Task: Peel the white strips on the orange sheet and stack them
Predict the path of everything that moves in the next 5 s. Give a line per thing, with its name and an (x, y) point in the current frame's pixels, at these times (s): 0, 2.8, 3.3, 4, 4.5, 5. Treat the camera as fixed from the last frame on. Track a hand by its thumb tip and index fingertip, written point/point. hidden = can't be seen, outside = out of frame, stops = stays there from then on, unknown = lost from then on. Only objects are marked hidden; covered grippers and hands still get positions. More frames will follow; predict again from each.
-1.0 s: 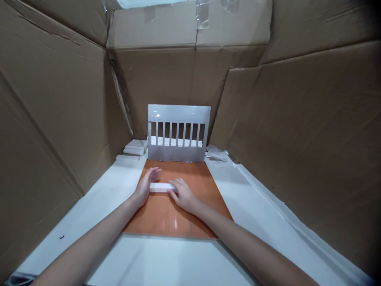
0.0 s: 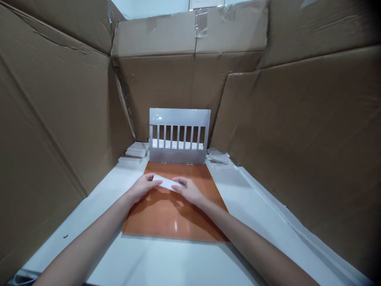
stack of white strips: (167, 183) hidden hidden (128, 161) stops
left hand: (162, 181)/(161, 180) (151, 180)/(152, 170) (152, 180)/(153, 172) (154, 176)/(154, 173) (154, 176)/(155, 174) (155, 178)/(156, 175)

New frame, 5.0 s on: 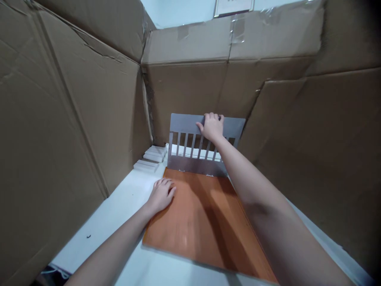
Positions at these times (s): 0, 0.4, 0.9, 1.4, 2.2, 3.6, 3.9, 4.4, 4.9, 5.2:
orange board with hinged slotted metal lid: (198, 209) (200, 212) (199, 213) (200, 213) (204, 218) (199, 207) stops
left hand: (174, 188)/(175, 185) (176, 191)/(177, 187) (177, 190)/(178, 188) (177, 191)/(179, 190) (187, 190)/(190, 190) (187, 242)/(193, 249) (168, 179)/(172, 178) (161, 181)/(163, 178) (166, 184)/(167, 183) (166, 184)/(167, 183)
right hand: (198, 122)/(205, 116) (199, 123)/(206, 117) (199, 123)/(206, 117) (199, 125)/(206, 118) (204, 148)/(210, 137) (198, 242)/(200, 242) (188, 246)/(196, 236) (184, 247)/(192, 235) stops

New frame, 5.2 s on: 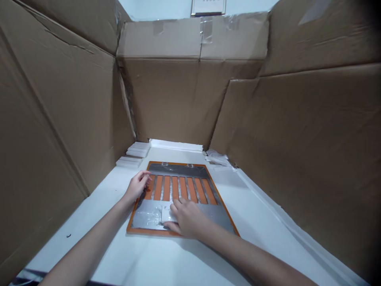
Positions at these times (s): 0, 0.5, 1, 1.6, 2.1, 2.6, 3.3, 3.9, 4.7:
orange board with hinged slotted metal lid: (180, 191) (209, 229) (284, 234) (265, 206) (265, 206) hidden hidden hidden hidden
orange board with slotted metal lid and white strips: hidden (171, 147) (171, 147) (171, 147) (174, 154) (165, 167) (160, 208) (147, 212) (160, 210)
left hand: (149, 175)/(151, 174) (146, 173)/(148, 173) (149, 176)/(151, 175) (149, 177)/(151, 175) (148, 177)/(151, 175) (137, 170)/(139, 167) (138, 172)/(140, 170) (135, 172)/(138, 169) (168, 205)/(174, 203)
right hand: (165, 224)/(174, 213) (178, 272)/(192, 263) (233, 210)/(246, 217) (208, 179)/(206, 177) (174, 163)/(176, 159) (173, 183)/(176, 180) (175, 246)/(174, 240) (174, 240)/(175, 236) (175, 243)/(175, 239)

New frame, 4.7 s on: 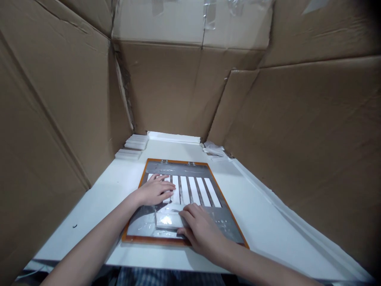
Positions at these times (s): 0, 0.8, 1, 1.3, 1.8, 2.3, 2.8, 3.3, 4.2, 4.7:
orange board with slotted metal lid and white strips: (180, 193) (181, 199) (180, 202) (179, 195) (180, 194) (181, 194) stops
left hand: (172, 193)/(178, 191) (132, 157)/(138, 157) (135, 161)/(139, 160) (139, 161)/(142, 161) (147, 165)/(149, 165) (150, 167)/(152, 166) stops
right hand: (181, 226)/(181, 222) (181, 208)/(188, 211) (185, 164)/(188, 169) (182, 107)/(190, 113) (195, 106)/(197, 105) (219, 180)/(220, 177) (219, 184)/(218, 185) (211, 177)/(206, 175) (210, 179)/(206, 175) (212, 179)/(210, 173)

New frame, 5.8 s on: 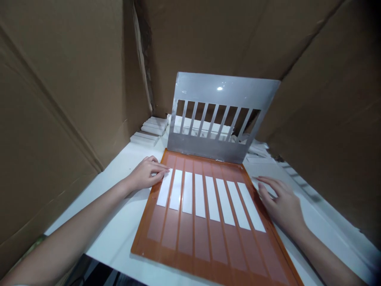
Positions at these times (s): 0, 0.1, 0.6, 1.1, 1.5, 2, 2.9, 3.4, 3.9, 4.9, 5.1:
left hand: (165, 172)/(171, 174) (165, 171)/(171, 175) (166, 174)/(169, 179) (166, 191)/(169, 180) (166, 199)/(168, 179) (166, 198)/(169, 177) (166, 197)/(166, 175) (166, 195)/(169, 165) (167, 195)/(171, 166) (167, 195)/(173, 169) unknown
right hand: (260, 185)/(256, 181) (261, 185)/(256, 181) (260, 186)/(255, 182) (262, 186)/(256, 182) (241, 168)/(236, 161) (172, 159)/(173, 160) (171, 164)/(168, 163) (169, 183)/(164, 182) stops

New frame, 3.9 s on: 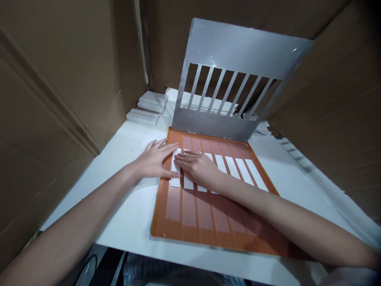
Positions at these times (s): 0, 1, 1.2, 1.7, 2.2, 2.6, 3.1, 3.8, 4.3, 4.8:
white strip with clear film: (176, 168) (176, 168) (176, 168) (176, 168) (175, 168) (175, 169) (175, 168) (175, 168) (174, 181) (174, 183)
right hand: (180, 167)/(175, 166) (180, 166)/(174, 164) (180, 166)/(175, 164) (180, 165)/(175, 166) (180, 166)/(175, 166) (183, 170)/(177, 174) (183, 171)/(175, 177) (185, 165)/(174, 171) (170, 230)/(174, 218) (172, 218)/(173, 218)

